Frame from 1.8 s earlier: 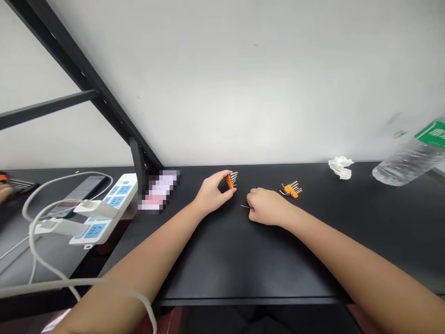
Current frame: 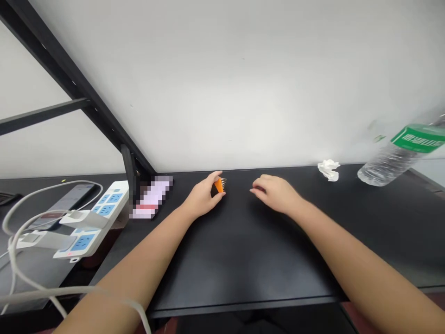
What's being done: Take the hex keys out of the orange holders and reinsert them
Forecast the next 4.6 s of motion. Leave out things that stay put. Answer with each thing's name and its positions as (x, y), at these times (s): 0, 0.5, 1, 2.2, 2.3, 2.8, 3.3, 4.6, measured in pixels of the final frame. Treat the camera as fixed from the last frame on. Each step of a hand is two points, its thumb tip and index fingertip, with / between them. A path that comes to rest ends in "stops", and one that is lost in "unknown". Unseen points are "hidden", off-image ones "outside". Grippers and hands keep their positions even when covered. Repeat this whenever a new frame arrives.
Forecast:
orange hex key holder: (276, 196) (262, 198) (247, 201) (236, 201) (234, 197) (235, 199) (240, 200) (242, 200)
bunch of metal hex keys: (280, 192) (267, 195) (250, 198) hidden hidden (240, 195) (244, 199) (247, 194)
left hand: (224, 193)/(222, 172) (220, 190)/(219, 171) (244, 216)/(245, 192) (239, 208)/(237, 204) (238, 207)/(237, 203) (239, 207)/(235, 204) (245, 211)/(244, 202) (246, 211)/(241, 205)
right hand: (255, 190)/(256, 191) (273, 197)/(276, 196) (249, 190)/(249, 192) (242, 202)/(237, 202) (241, 204)/(237, 202) (241, 199)/(245, 197) (243, 192)/(245, 193) (250, 176)/(255, 197)

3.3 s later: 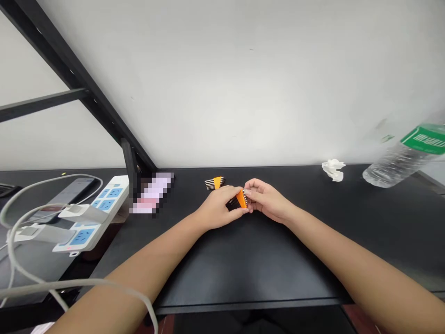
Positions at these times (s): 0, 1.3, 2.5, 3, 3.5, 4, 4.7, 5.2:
orange hex key holder: (242, 199) (244, 198) (233, 192) (232, 192) (232, 191) (233, 192) (233, 192) (237, 195)
bunch of metal hex keys: (247, 198) (249, 193) hidden (266, 192) (274, 193) stops
large metal hex key: hidden hidden hidden hidden hidden hidden (277, 183) (259, 181)
left hand: (246, 209)/(245, 200) (248, 209)/(242, 203) (237, 202)/(232, 199) (237, 202)/(231, 199) (236, 202)/(235, 190) (237, 203)/(236, 190) (237, 203)/(236, 189) (240, 206)/(240, 194)
right hand: (245, 190)/(247, 191) (253, 174)/(257, 195) (262, 184)/(269, 193) (264, 175)/(273, 188) (276, 182)/(270, 184) (278, 192)/(276, 191) (288, 190)/(285, 189) (259, 182)/(257, 180)

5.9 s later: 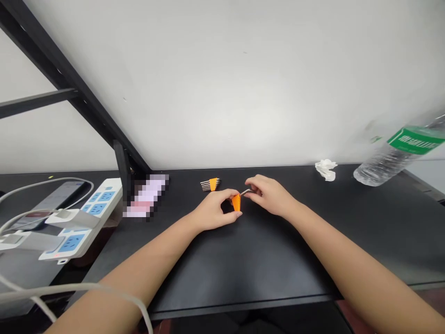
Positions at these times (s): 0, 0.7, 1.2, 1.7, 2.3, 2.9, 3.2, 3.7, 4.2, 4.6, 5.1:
large metal hex key: (245, 191) (236, 186) hidden hidden (239, 188) (238, 187) (238, 187) (238, 187) (239, 188) (237, 187) hidden
metal hex key: hidden hidden (265, 182) (244, 188) (245, 190) (244, 190) (243, 193) (243, 195) (238, 191) (238, 191) hidden
metal hex key: hidden hidden hidden hidden hidden hidden hidden hidden (280, 196) (276, 189) (245, 188)
left hand: (239, 213)/(241, 203) (236, 204)/(235, 183) (234, 204)/(236, 186) (237, 208)/(240, 194) (236, 207)/(238, 192) (235, 208)/(237, 191) (235, 209)/(240, 195) (238, 211)/(241, 199) (233, 206)/(237, 192) (233, 205)/(236, 192) (237, 208)/(237, 194)
right hand: (248, 194)/(245, 189) (277, 189)/(275, 189) (265, 179)/(265, 175) (246, 190)/(243, 189) (250, 191)/(248, 190) (252, 191)/(246, 191) (253, 192)/(243, 194) (250, 195)/(246, 195) (278, 184)/(277, 186) (284, 196)/(283, 196) (245, 190)/(244, 183)

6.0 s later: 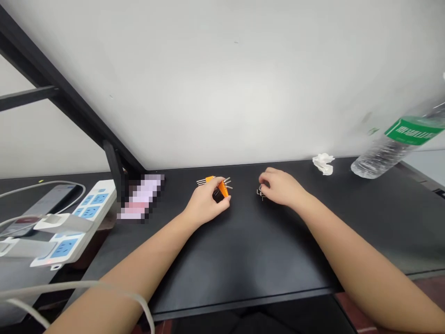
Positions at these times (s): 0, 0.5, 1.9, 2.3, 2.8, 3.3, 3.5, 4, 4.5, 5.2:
small metal hex key: hidden hidden hidden hidden hidden hidden hidden hidden (255, 186) (237, 188)
right hand: (264, 185)/(261, 186) (270, 192)/(269, 193) (241, 187)/(237, 182) (243, 188)/(239, 191) (242, 187)/(237, 188) (235, 198)/(227, 181) (236, 198)/(228, 182) (270, 193)/(268, 195) (264, 194)/(263, 194) (238, 190)/(236, 179)

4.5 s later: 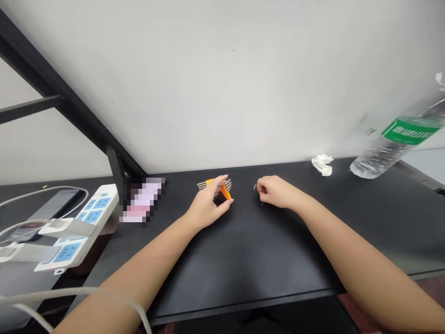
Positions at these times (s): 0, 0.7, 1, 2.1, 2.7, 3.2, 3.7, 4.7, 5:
small metal hex key: (255, 187) (237, 190) (234, 188) hidden hidden hidden hidden hidden hidden
small metal hex key: hidden hidden hidden (264, 200) (253, 204) (236, 193) (236, 194) (235, 187) (231, 190)
left hand: (231, 201)/(227, 177) (235, 203)/(234, 181) (233, 200)/(229, 179) (226, 194)/(229, 187) (228, 196)/(232, 189) (233, 204)/(232, 181) (233, 202)/(232, 181) (230, 199)/(228, 176) (228, 198)/(224, 175)
right hand: (264, 196)/(263, 195) (238, 192)/(236, 181) (238, 193)/(230, 182) (271, 203)/(271, 203) (264, 208)/(263, 210) (240, 192)/(237, 187) (241, 192)/(238, 187) (239, 198)/(232, 176) (237, 200)/(232, 175)

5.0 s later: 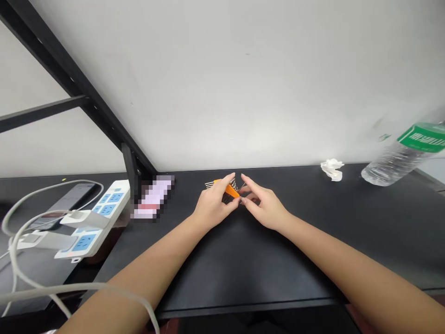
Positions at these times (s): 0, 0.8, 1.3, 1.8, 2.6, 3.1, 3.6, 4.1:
small metal hex key: (263, 211) (263, 211) (263, 211) (253, 205) (245, 198) stops
left hand: (236, 197)/(233, 174) (234, 194)/(233, 174) (235, 194)/(237, 187) (238, 199)/(245, 192) (240, 202)/(242, 182) stops
right hand: (245, 200)/(240, 175) (240, 210)/(234, 183) (269, 202)/(266, 200) (263, 207)/(261, 210) (249, 195)/(244, 195) (252, 195)/(244, 194) (248, 200)/(237, 197) (250, 196)/(244, 200)

